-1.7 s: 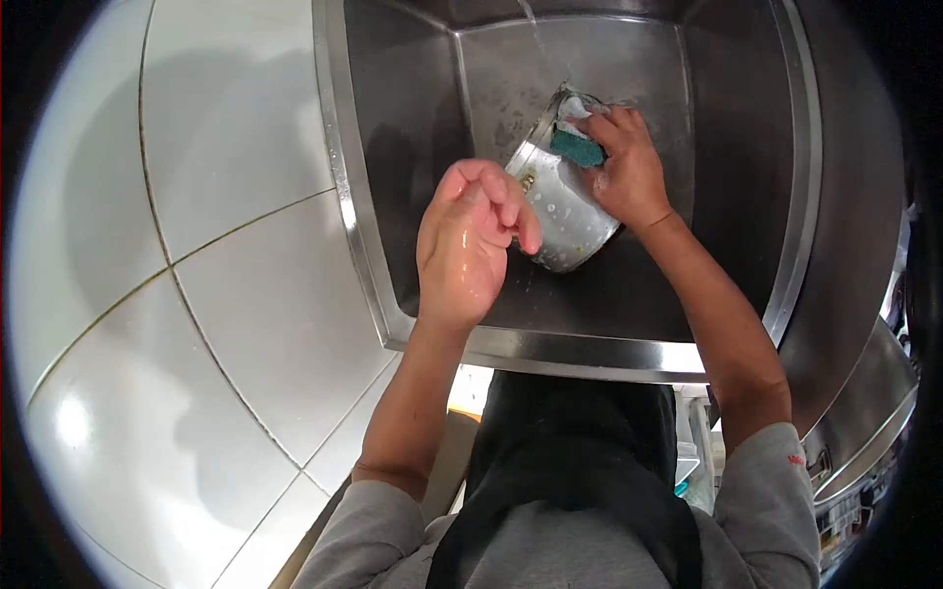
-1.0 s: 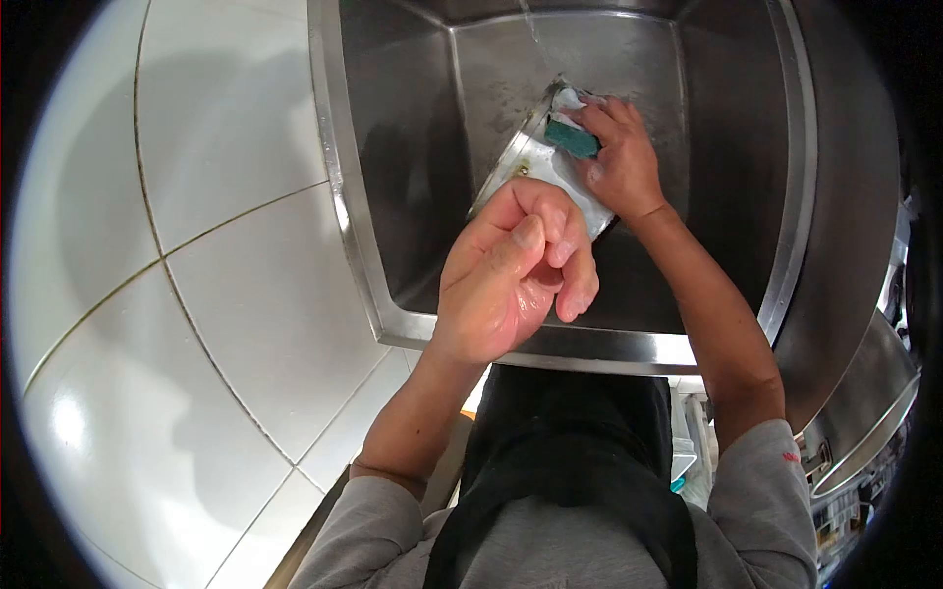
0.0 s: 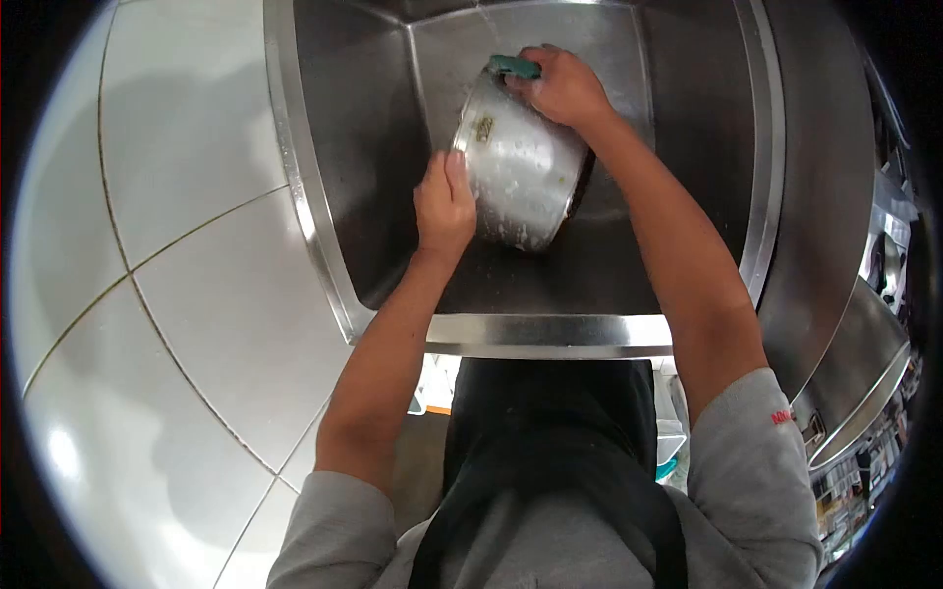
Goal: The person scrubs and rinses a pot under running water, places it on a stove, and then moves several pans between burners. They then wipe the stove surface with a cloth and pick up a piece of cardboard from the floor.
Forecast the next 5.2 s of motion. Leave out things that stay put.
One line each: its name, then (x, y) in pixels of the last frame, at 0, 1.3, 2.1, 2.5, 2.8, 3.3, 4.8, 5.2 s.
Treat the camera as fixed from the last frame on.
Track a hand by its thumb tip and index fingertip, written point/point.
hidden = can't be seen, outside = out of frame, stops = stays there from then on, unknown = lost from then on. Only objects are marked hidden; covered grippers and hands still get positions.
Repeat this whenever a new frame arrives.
metal pot with blackened base: (522, 162) (515, 172) (518, 164) (524, 163) (528, 170) (531, 141) (530, 155) (534, 154)
green sponge and scouring pads: (514, 68) (493, 91) (525, 183) (521, 162) (501, 87) (536, 73) (529, 54) (552, 71)
left hand: (458, 154)/(457, 161) (456, 146)/(460, 169) (460, 136)/(466, 164) (453, 146)/(470, 193) (458, 154)/(469, 191) (486, 150)/(489, 173) (505, 169)/(487, 201) (510, 174)/(484, 188)
right hand: (521, 80)/(524, 63) (484, 91)/(488, 71) (554, 192)/(524, 168) (534, 164)/(518, 135) (495, 96)/(495, 78) (545, 98)/(538, 57) (529, 40)/(534, 34) (536, 89)/(544, 66)

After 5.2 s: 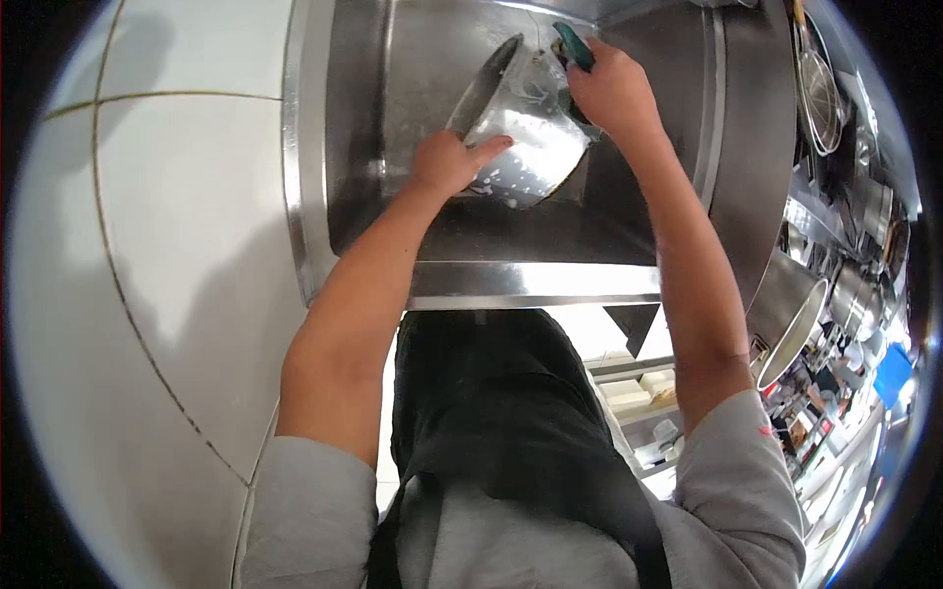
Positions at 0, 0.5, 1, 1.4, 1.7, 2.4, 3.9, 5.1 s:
metal pot with blackened base: (525, 127) (514, 145) (504, 131) (504, 122) (508, 121) (513, 118) (517, 136) (466, 102)
green sponge and scouring pads: (576, 62) (518, 140) (631, 87) outside outside (607, 45) (552, 73) (577, 100)
left hand: (506, 138)/(462, 153) (487, 143)/(460, 158) (462, 96)/(439, 140) (469, 76)/(435, 111) (476, 73)/(441, 107) (463, 82)/(454, 131) (469, 101)/(445, 133) (395, 66)/(407, 87)
right hand: (563, 71)/(566, 56) (538, 148)/(526, 127) (623, 77)/(622, 73) outside outside (600, 40)/(587, 21) (551, 88)/(554, 67) (585, 121)/(599, 74)

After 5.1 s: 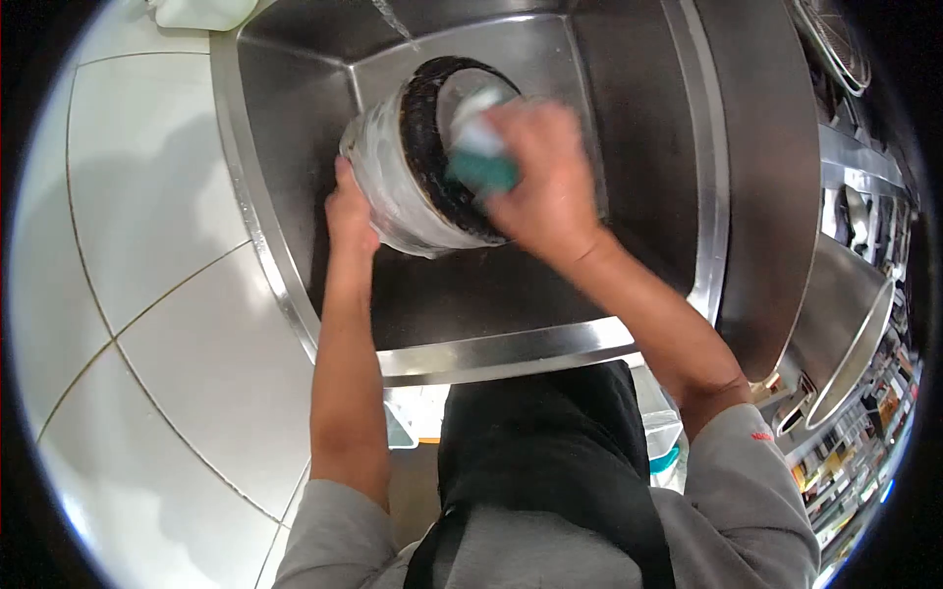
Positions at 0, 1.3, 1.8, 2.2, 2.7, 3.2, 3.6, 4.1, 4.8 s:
metal pot with blackened base: (430, 162) (435, 149) (434, 154) (453, 149) (446, 156) (444, 153) (444, 152) (421, 149) (526, 104)
green sponge and scouring pads: (480, 158) (431, 89) (423, 113) (385, 172) (457, 192) (455, 189) (476, 167) (467, 84) (509, 96)
left hand: (342, 158)/(371, 165) (359, 176)/(380, 168) (355, 181)/(378, 175) (357, 181)/(378, 172) (361, 179)/(382, 168) (353, 176)/(374, 169) (356, 178)/(378, 169) (347, 164)/(373, 163) (460, 52)/(473, 75)
right hand: (509, 173)/(489, 117) (436, 113)/(433, 79) (440, 164)/(408, 129) (421, 131)/(422, 106) (478, 196)/(456, 169) (474, 194)/(453, 161) (490, 184)/(471, 142) (459, 97)/(463, 71) (540, 109)/(536, 76)

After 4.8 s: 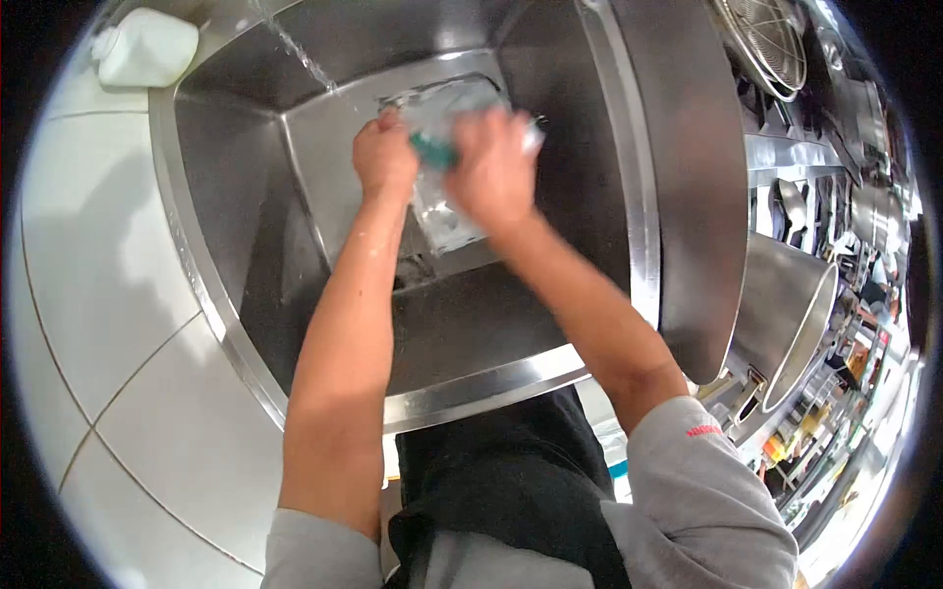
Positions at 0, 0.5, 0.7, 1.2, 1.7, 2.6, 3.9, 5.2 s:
metal pot with blackened base: (454, 162) (477, 168) (466, 159) (463, 180) (433, 216) (404, 230) (454, 210) (447, 221)
green sponge and scouring pads: (438, 149) (493, 68) (460, 182) (577, 106) (544, 112) (474, 130) (463, 105) hidden
left hand: (388, 104)/(401, 127) (399, 104)/(398, 126) (399, 85)/(396, 104) (493, 198)/(480, 204) (353, 245)/(346, 257) (360, 120)/(347, 112) (371, 214)/(348, 213) (391, 206)/(371, 205)
right hand: (468, 159)/(463, 126) (494, 100)/(498, 74) (486, 186)/(477, 144) (561, 99)/(564, 86) (453, 260)/(444, 240) (468, 176)/(485, 125) (492, 99)/(475, 92) (504, 266)/(502, 251)

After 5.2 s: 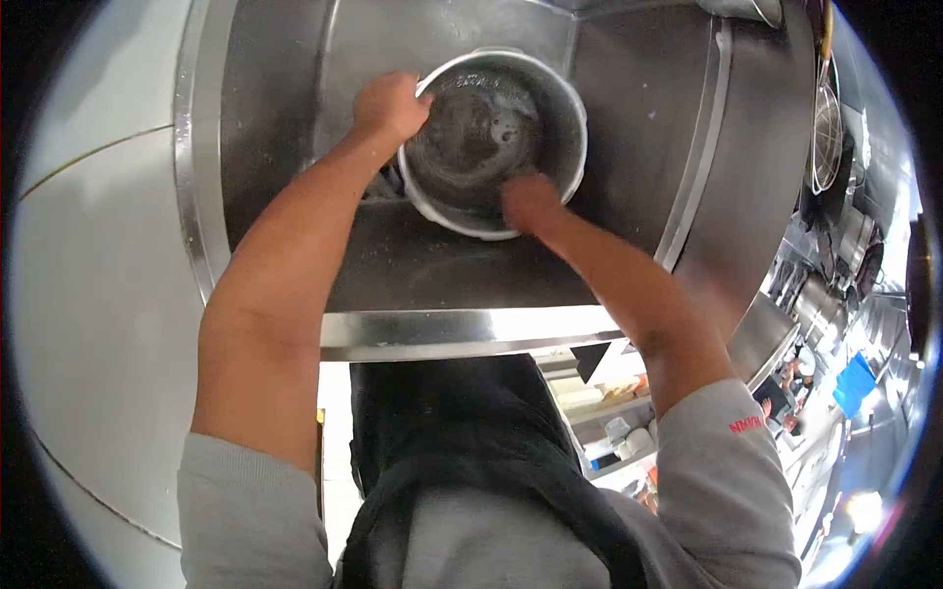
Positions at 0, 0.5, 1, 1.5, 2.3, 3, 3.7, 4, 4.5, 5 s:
metal pot with blackened base: (491, 143) (496, 148) (503, 148) (509, 152) (509, 149) (508, 148) (516, 133) (516, 116) (511, 116) (512, 104)
green sponge and scouring pads: hidden hidden hidden (479, 100) (526, 102) (517, 120) (508, 137) (496, 138) (473, 141) (496, 72)
left hand: (442, 102)/(413, 92) (411, 125)/(397, 123) (429, 126)/(413, 102) (487, 67)/(486, 63) (503, 64)/(501, 66) (495, 72)/(495, 63) (447, 96)/(459, 67) (439, 92)/(439, 59) (434, 102)/(430, 71) (435, 93)/(429, 64)
right hand: (512, 212)/(513, 198) (463, 207)/(464, 203) (437, 203)/(439, 195) (463, 101)/(452, 106) (511, 96)/(503, 92) (443, 125)/(446, 118) (519, 150)/(522, 144) (448, 123)/(448, 123) (483, 139)/(480, 128) (504, 85)/(505, 74)

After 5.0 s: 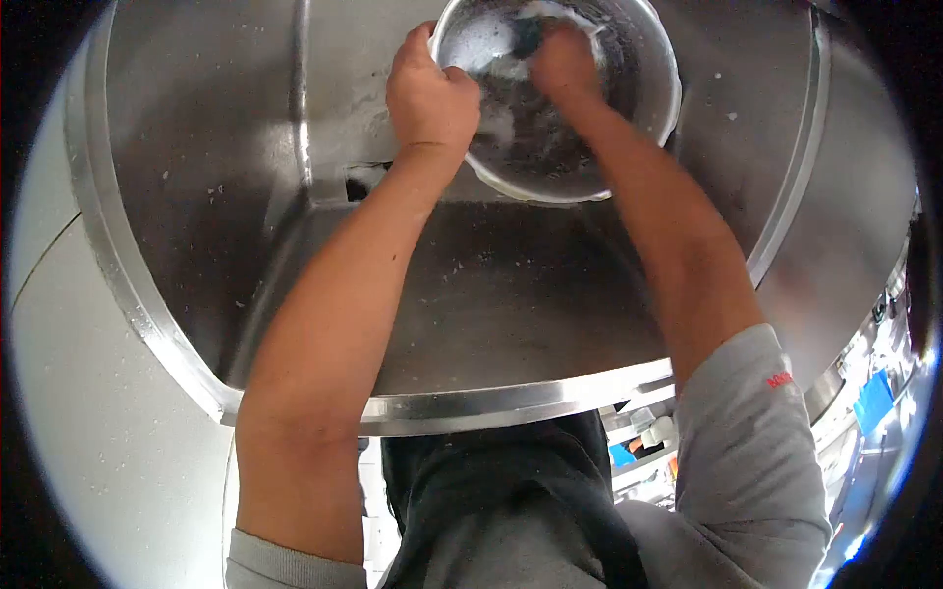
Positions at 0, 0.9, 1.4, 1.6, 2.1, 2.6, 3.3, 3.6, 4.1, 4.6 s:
metal pot with blackened base: (554, 85) (555, 72) (557, 69) (560, 75) (565, 90) (544, 147) (540, 149) (528, 147) (546, 149) (532, 147)
green sponge and scouring pads: (528, 38) (492, 89) (563, 93) (474, 55) (495, 25) (458, 180) (465, 181) (467, 181) (471, 182) (442, 153)
left hand: (445, 72)/(433, 32) (444, 57)/(428, 20) (446, 53)/(430, 17) (448, 56)/(435, 20) (451, 69)/(444, 28) (438, 140)/(418, 130) (423, 124)/(415, 115) (434, 122)/(410, 113) (441, 158)/(418, 151) (425, 176)/(404, 177)
right hand: (539, 55)/(540, 41) (501, 85)/(493, 70) (586, 103)/(574, 90) (471, 113)/(472, 109) (480, 37)/(485, 33) (480, 198)/(484, 194) (522, 208)/(529, 193) (548, 212)/(547, 198) (490, 206)/(493, 198) (443, 193)/(450, 181)

